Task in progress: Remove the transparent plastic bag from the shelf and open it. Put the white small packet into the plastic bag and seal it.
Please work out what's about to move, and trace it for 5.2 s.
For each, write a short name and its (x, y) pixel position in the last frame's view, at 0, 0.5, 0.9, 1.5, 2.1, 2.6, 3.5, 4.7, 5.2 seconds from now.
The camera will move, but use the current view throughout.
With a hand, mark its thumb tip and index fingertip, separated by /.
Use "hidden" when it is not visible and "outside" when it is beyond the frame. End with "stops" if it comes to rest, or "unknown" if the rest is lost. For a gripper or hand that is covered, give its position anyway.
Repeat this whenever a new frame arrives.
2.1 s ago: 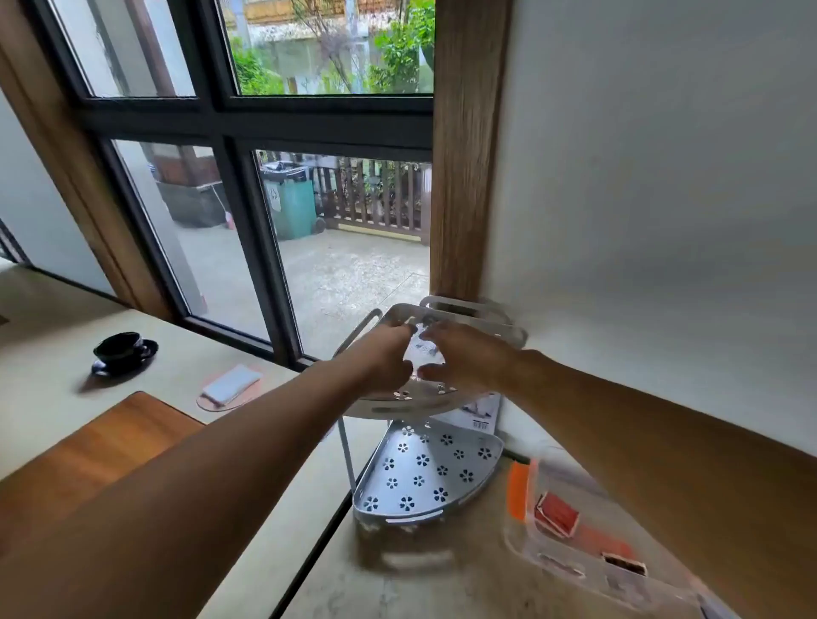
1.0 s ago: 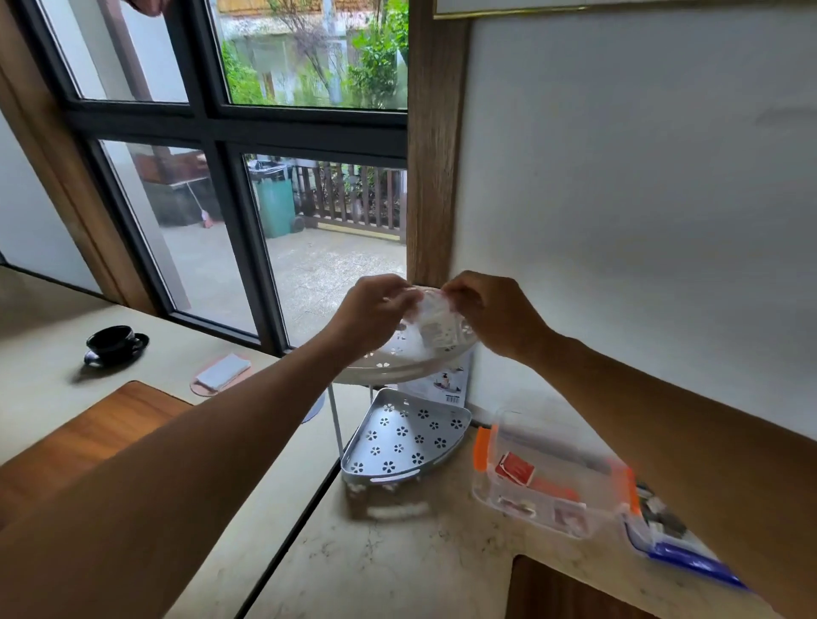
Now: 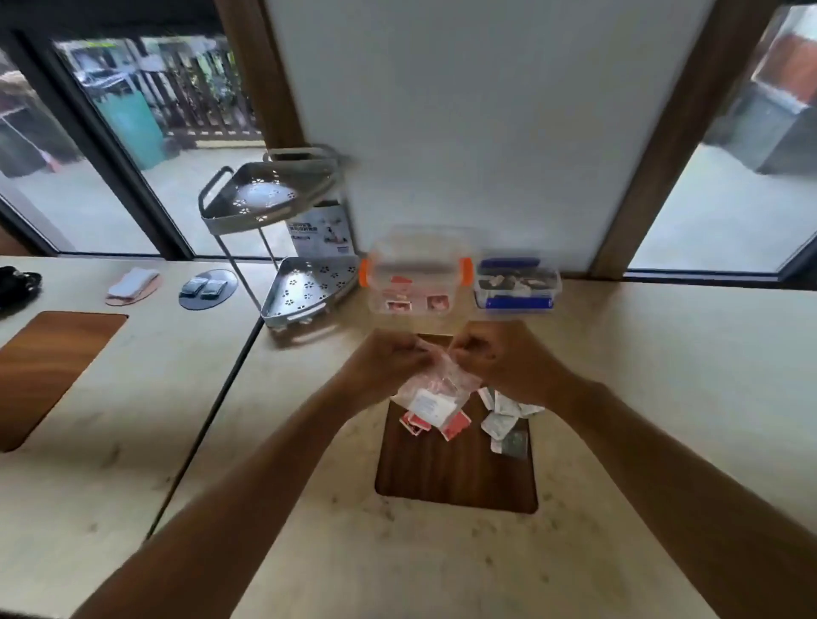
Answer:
transparent plastic bag: (437, 387) (491, 506) (494, 544) (498, 546) (505, 559) (506, 571) (506, 536) (515, 354) (527, 272)
small white and gray packet: (431, 407) hidden hidden hidden hidden hidden (496, 539) (514, 377) (522, 290)
left hand: (434, 368)/(436, 373) (477, 497)/(478, 507) (489, 535)/(496, 548) (489, 553)/(498, 553) (492, 554)/(505, 557) (497, 564)/(506, 578) (475, 532)/(472, 544) (507, 380)/(514, 387) (512, 299)/(514, 310)
right hand: (453, 362)/(452, 362) (494, 504)/(497, 513) (499, 545)/(497, 559) (503, 551)/(496, 557) (498, 555)/(504, 572) (509, 570)/(506, 576) (523, 522)/(527, 525) (534, 387)/(526, 394) (540, 292)/(534, 297)

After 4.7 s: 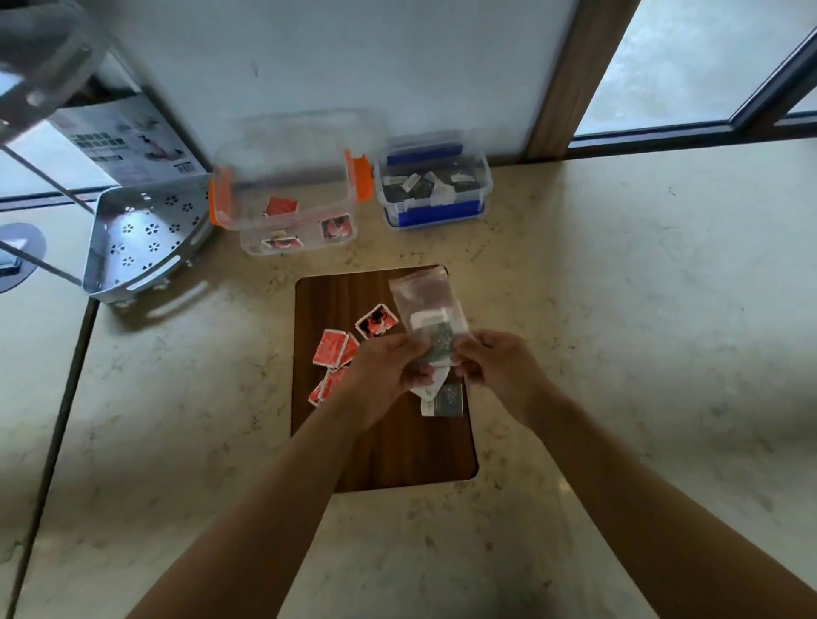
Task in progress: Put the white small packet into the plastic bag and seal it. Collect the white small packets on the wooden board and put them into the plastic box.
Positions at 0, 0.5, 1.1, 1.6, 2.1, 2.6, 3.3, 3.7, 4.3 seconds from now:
transparent plastic bag: (429, 313) (439, 184) (438, 191) (444, 259) (453, 415) (553, 513) (638, 575) stops
small white and gray packet: (434, 334) (437, 202) hidden hidden hidden hidden hidden hidden hidden
left hand: (424, 343)/(435, 347) (425, 217)/(431, 231) (428, 207)/(429, 215) (420, 291)/(422, 292) (431, 459)/(432, 454) (503, 549)/(508, 552) outside/(593, 614) (495, 550)/(504, 553) (397, 446)/(405, 449)
right hand: (460, 343)/(451, 352) (460, 204)/(453, 210) (457, 198)/(450, 203) (462, 300)/(459, 297) (483, 465)/(481, 462) (581, 567)/(575, 557) outside/(691, 613) (553, 550)/(556, 520) (442, 407)/(454, 379)

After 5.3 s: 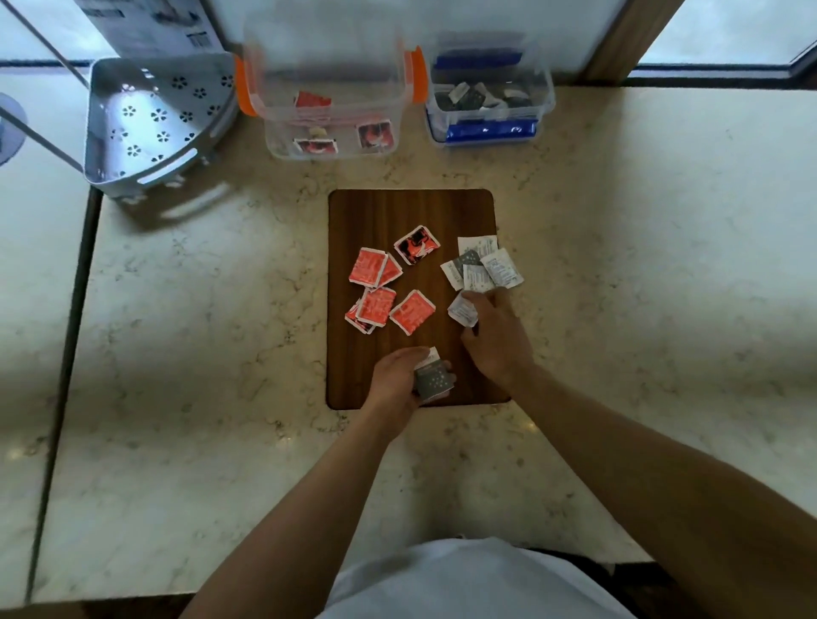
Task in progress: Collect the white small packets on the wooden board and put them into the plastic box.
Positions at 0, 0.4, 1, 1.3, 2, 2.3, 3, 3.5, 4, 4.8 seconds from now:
small white and gray packet: (463, 310) (469, 322) (462, 343) (473, 359) (440, 381) (433, 374) (428, 350) hidden hidden hidden
small white and gray packet: (502, 268) (502, 268) (502, 268) (502, 268) (502, 268) (502, 268) (479, 293) (437, 356) (437, 357) hidden
small white and gray packet: (477, 278) (477, 278) (477, 278) (477, 278) (477, 278) (477, 278) (477, 278) (477, 278) (497, 308) (442, 361)
left hand: (430, 353)/(434, 355) (415, 346)/(434, 355) (418, 357)/(428, 363) (419, 357)/(429, 363) (424, 355)/(442, 368) (429, 370)/(438, 357) (416, 344)/(422, 327) (422, 320)/(443, 336) (425, 349)/(435, 328) (424, 329)/(445, 334)
right hand: (465, 330)/(468, 296) (473, 341)/(473, 339) (478, 354)/(465, 317) (472, 362)/(476, 359) (459, 378)/(440, 378) (480, 349)/(456, 349) (474, 306)/(482, 279) (452, 354)/(455, 343) (498, 318)/(508, 292) (443, 346)/(449, 325)

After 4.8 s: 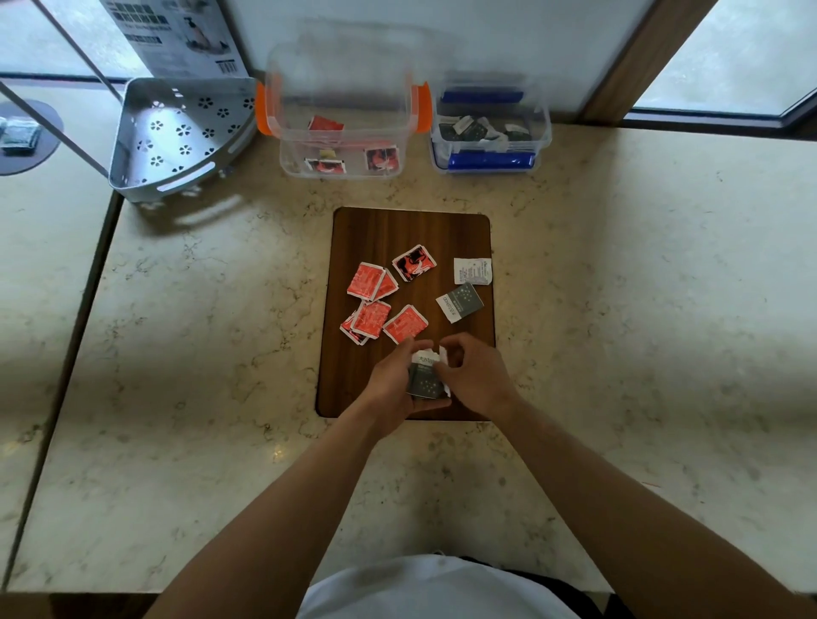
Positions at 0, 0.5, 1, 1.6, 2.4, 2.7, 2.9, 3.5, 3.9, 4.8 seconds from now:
small white and gray packet: (430, 374) (416, 357) (406, 342) hidden hidden hidden hidden hidden hidden hidden
small white and gray packet: (460, 303) (455, 302) (462, 314) (429, 331) (425, 350) hidden hidden hidden hidden hidden
small white and gray packet: (472, 271) (472, 271) (472, 271) (472, 271) (449, 331) (410, 367) (414, 371) (447, 310) (483, 179) (483, 125)
left hand: (414, 342)/(435, 348) (408, 333)/(425, 345) (384, 324)/(412, 337) (410, 303)/(435, 315) (395, 312)/(433, 325) (386, 322)/(421, 334) (392, 327)/(420, 343) (435, 295)/(440, 297) (464, 157)/(470, 170) (467, 64)/(466, 93)
right hand: (431, 359)/(439, 340) (464, 318)/(460, 297) (463, 314)/(471, 308) (464, 285)/(466, 289) (437, 338)/(448, 327) (424, 356)/(417, 349) (437, 350)/(439, 343) (441, 317)/(446, 299) (483, 185)/(485, 173) (503, 98)/(505, 102)

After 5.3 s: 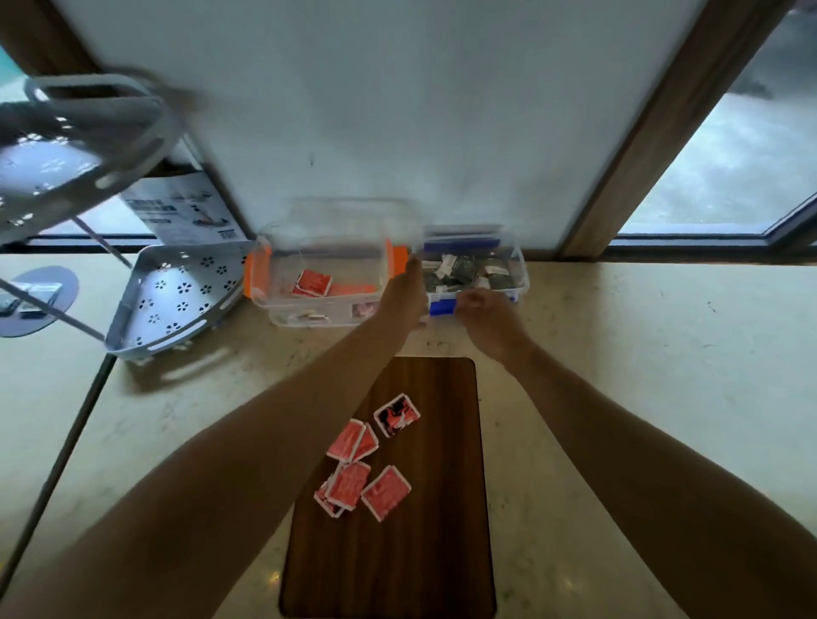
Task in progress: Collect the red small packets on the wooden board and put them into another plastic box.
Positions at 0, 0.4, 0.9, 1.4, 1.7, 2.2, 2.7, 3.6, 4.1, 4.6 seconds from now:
small red packet: (397, 415) (397, 415) (396, 414) (392, 439) (353, 537) (338, 555) hidden hidden hidden hidden
small red packet: (386, 493) (386, 493) (386, 493) (386, 493) (386, 493) (384, 491) (342, 547) (313, 545) (326, 552) hidden
small red packet: (347, 484) (347, 484) (347, 484) (347, 484) (347, 484) (347, 484) (347, 484) (361, 501) (375, 510) (323, 551)
left hand: (416, 250)/(435, 283) (338, 378)/(363, 403) (308, 426)/(340, 450) (320, 449)/(342, 468) (347, 497)/(363, 509) (321, 531)/(335, 534) (325, 521)/(346, 525) (304, 555)/(316, 534) (311, 529)/(330, 539) (296, 516)/(339, 529)
right hand: (457, 312)/(455, 304) (409, 432)/(405, 429) (396, 419)/(416, 403) (391, 442)/(399, 434) (354, 539)/(362, 522) (377, 506)/(398, 477) (347, 567)/(346, 559) (348, 514)/(367, 493) (364, 518)/(371, 501) (329, 573)/(319, 543)

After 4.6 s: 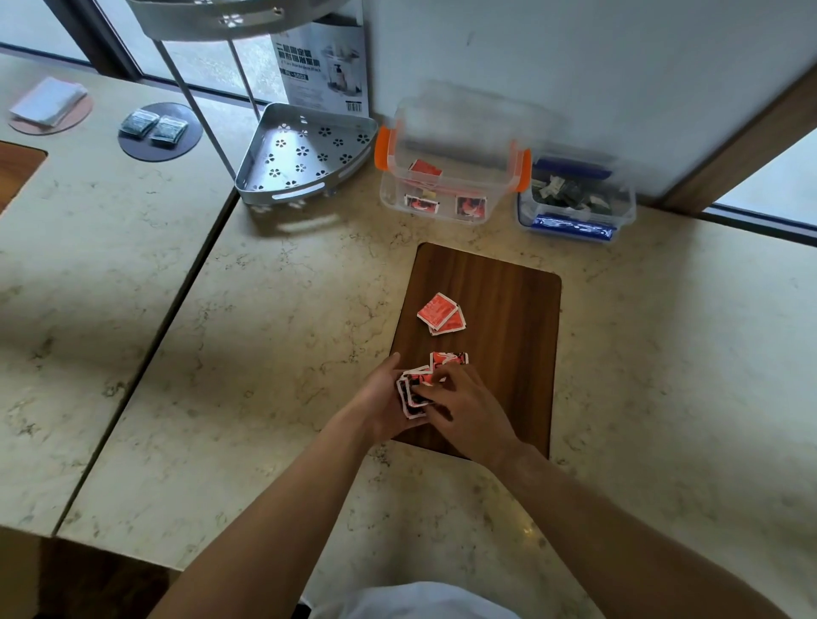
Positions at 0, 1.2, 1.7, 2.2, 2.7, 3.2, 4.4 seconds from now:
small red packet: (448, 361) (414, 358) (396, 340) (398, 337) (390, 343) hidden hidden
small red packet: (437, 310) (437, 310) (437, 311) (434, 319) (442, 312) (395, 344) hidden
small red packet: (453, 322) (453, 322) (453, 322) (453, 322) (453, 322) (453, 322) (397, 362)
left hand: (399, 359)/(435, 377) (398, 333)/(423, 345) (384, 324)/(409, 335) (384, 319)/(406, 329) (377, 323)/(403, 334) (376, 317)/(409, 328) (384, 328)/(410, 345)
right hand: (427, 404)/(418, 382) (420, 355)/(424, 354) (430, 322)/(447, 299) (446, 312)/(454, 298) (442, 309)/(451, 299) (393, 338)/(393, 330) (402, 360)/(394, 360)

